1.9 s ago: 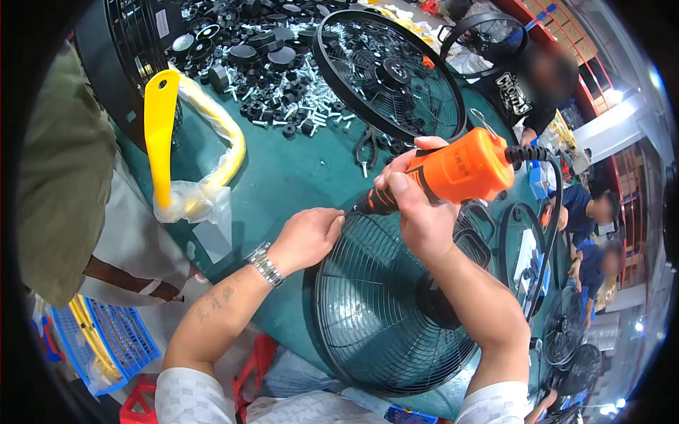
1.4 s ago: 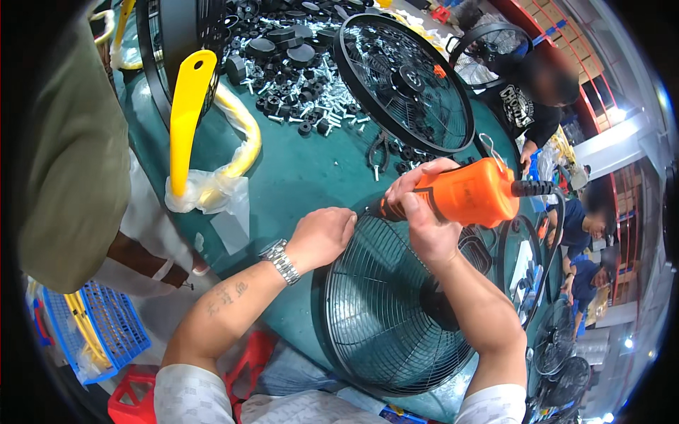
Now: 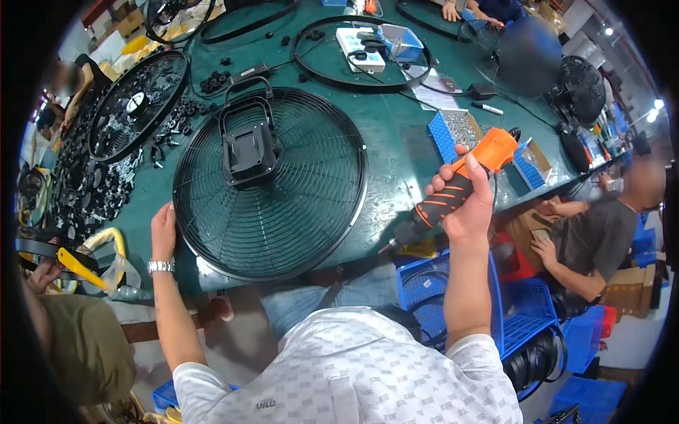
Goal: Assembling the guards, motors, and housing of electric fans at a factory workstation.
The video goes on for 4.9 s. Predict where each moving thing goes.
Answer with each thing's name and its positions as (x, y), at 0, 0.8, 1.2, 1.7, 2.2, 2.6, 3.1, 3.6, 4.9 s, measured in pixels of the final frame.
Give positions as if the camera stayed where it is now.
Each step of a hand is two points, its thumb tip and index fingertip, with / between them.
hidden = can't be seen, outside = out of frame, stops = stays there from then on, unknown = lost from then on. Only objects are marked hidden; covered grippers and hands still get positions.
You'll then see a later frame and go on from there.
orange electric screwdriver: (458, 185) (517, 280) (520, 268) (512, 259) (514, 283) (486, 262) (461, 256) (462, 255) (410, 172)
left hand: (170, 206)/(176, 201) (302, 287)/(313, 279) (349, 284)/(354, 288) (355, 282)/(360, 280) (364, 276)/(368, 274) (357, 251)/(369, 257) (346, 251)/(361, 258) (349, 253)/(363, 261) (272, 295)/(289, 305)
right hand: (474, 159)/(459, 147) (536, 277)/(537, 275) (538, 272)/(532, 267) (527, 259)/(526, 258) (535, 289)/(534, 279) (519, 274)/(514, 237) (495, 269)/(493, 224) (493, 269)/(488, 220) (394, 181)/(392, 141)

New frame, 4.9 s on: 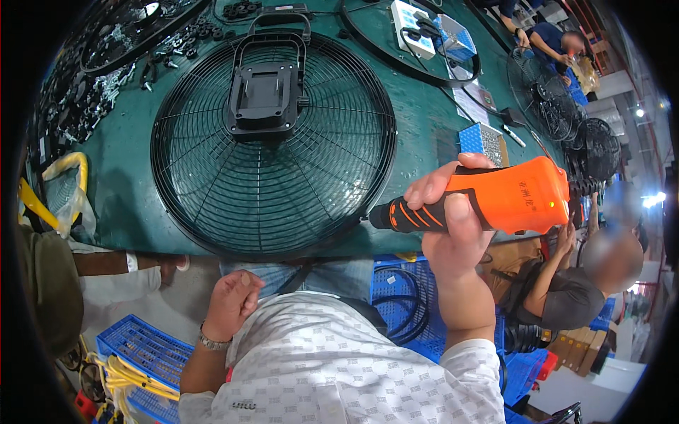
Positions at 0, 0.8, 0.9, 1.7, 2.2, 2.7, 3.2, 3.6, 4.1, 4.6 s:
orange electric screwdriver: (477, 199) (473, 192) (473, 193) (488, 261) (442, 271) (434, 278) (425, 280) (431, 295) (438, 298) (453, 285)
black fan guard with motor: (274, 143) (272, 143) (272, 145) (279, 135) (277, 130) stops
black plastic fan ring: (412, 37) (412, 37) (412, 37) (412, 37) (412, 37) (412, 37) (412, 37) (412, 37) (412, 37) (282, 121)
left hand: (243, 274)/(260, 287) (210, 156)/(206, 147) (211, 156)/(206, 147) (171, 147)/(180, 134) (280, 286)/(294, 272) (274, 277)/(290, 270) (278, 279)/(296, 280) (289, 286)/(306, 288) (291, 284)/(313, 289) (239, 254)/(218, 233)
right hand: (459, 203)/(464, 151) (393, 196)/(413, 158) (397, 197)/(418, 159) (531, 303)/(532, 237) (432, 332)/(436, 248) (414, 356)/(421, 255) (401, 351)/(404, 257) (426, 362)/(421, 290) (448, 361)/(445, 294) (480, 346)/(484, 277)

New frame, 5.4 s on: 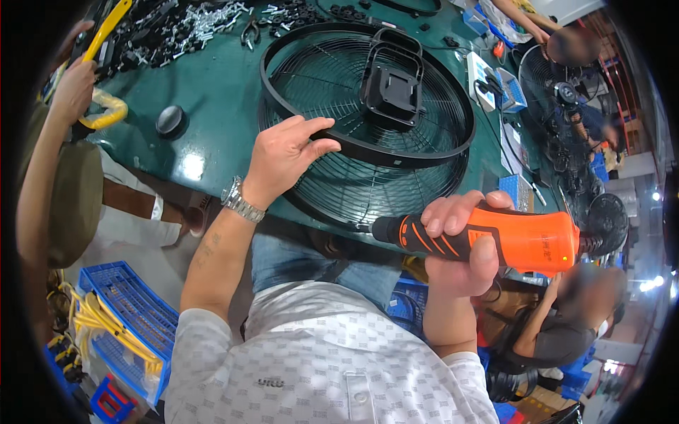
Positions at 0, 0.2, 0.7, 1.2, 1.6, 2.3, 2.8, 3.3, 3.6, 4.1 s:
orange electric screwdriver: (483, 236) (472, 224) (459, 214) (453, 215) (514, 232) (475, 183) stops
black plastic fan ring: (367, 95) (365, 96) (363, 97) (363, 97) (370, 91) (373, 90) (375, 83) (459, 79) (507, 138) (516, 201)
left hand: (336, 148)/(329, 123) (339, 149)/(330, 123) (338, 149)/(329, 122) (339, 149)/(332, 119) (334, 145)/(326, 119) (211, 151)/(235, 150) (273, 74)/(262, 91) (308, 76)/(311, 66) (366, 113)/(366, 93) (377, 197)/(385, 169)
right hand: (487, 253)/(497, 191) (462, 237)/(473, 173) (432, 219)/(449, 162) (379, 213)/(397, 177) (523, 237)/(517, 189) (493, 130)/(495, 143) (467, 111)/(465, 118) (532, 178)/(530, 168) (543, 249)/(550, 238) (534, 298)/(535, 284)

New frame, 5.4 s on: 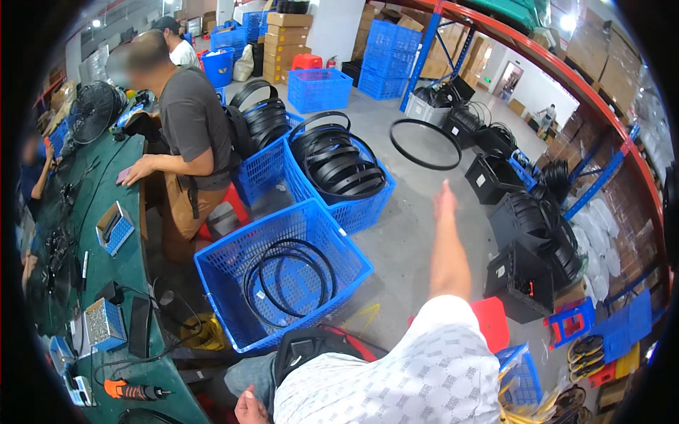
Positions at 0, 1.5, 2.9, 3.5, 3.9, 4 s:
black fan guard with motor: (149, 418) (149, 418) (149, 418) outside outside outside
left hand: (249, 394)/(257, 405) outside outside unknown
right hand: (444, 180)/(441, 190) (139, 390)/(126, 368) (147, 379)/(141, 374) (144, 402)/(143, 401) (140, 391)/(128, 385) (147, 386)/(134, 376)

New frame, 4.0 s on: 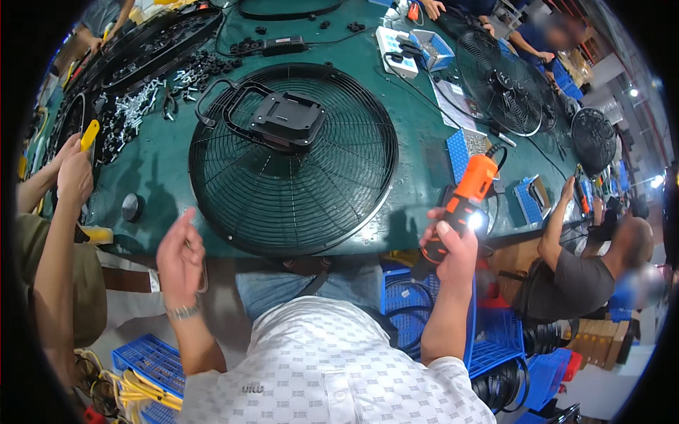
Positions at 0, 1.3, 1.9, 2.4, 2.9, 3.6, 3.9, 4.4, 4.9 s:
orange electric screwdriver: (458, 210) (473, 229) (448, 269) (440, 270) (431, 269) (410, 209) (398, 205) (389, 201) (379, 204)
left hand: (180, 225)/(191, 210) (319, 278)/(324, 273) (317, 261)/(329, 272) (322, 262)/(333, 275) (322, 259)/(337, 275) (243, 260)/(262, 264) (211, 197)/(230, 195) (248, 174)/(248, 171) (251, 173)/(247, 170)
right hand: (443, 225)/(448, 201) (449, 240)/(472, 195) (452, 294)/(473, 214) (434, 294)/(460, 219) (424, 296)/(445, 217) (377, 223)/(410, 154) (366, 220)/(402, 151) (337, 217)/(373, 151) (320, 222)/(328, 182)

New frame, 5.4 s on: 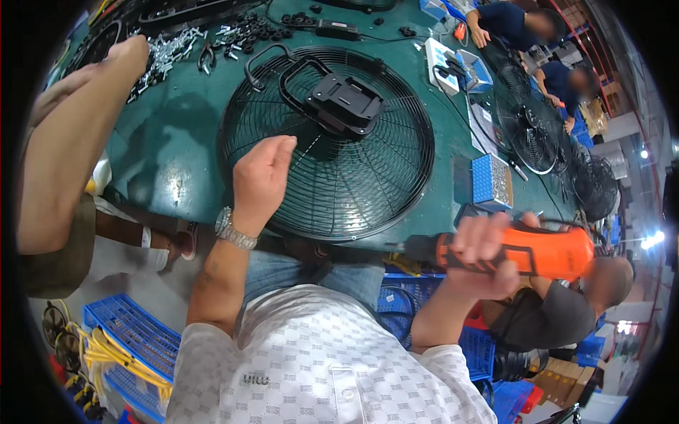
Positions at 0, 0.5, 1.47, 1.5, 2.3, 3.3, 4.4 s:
orange electric screwdriver: (504, 251) (504, 258) (438, 220) (436, 220) (437, 191) (435, 185) (477, 274)
black fan guard with motor: (327, 143) (337, 139) (337, 139) (337, 139) (339, 140) (340, 136) (344, 147)
left hand: (292, 141)/(292, 136) (293, 253)/(301, 244) (182, 123)/(194, 117) (184, 112)/(196, 108) (209, 137)/(219, 132) (217, 165)/(226, 157) (328, 271)/(340, 267)
right hand: (511, 269)/(533, 206) (496, 263)/(506, 222) (424, 216)/(430, 210) (423, 216)/(428, 210) (428, 186)/(428, 184) (437, 170)/(433, 166) (487, 291)/(498, 232)

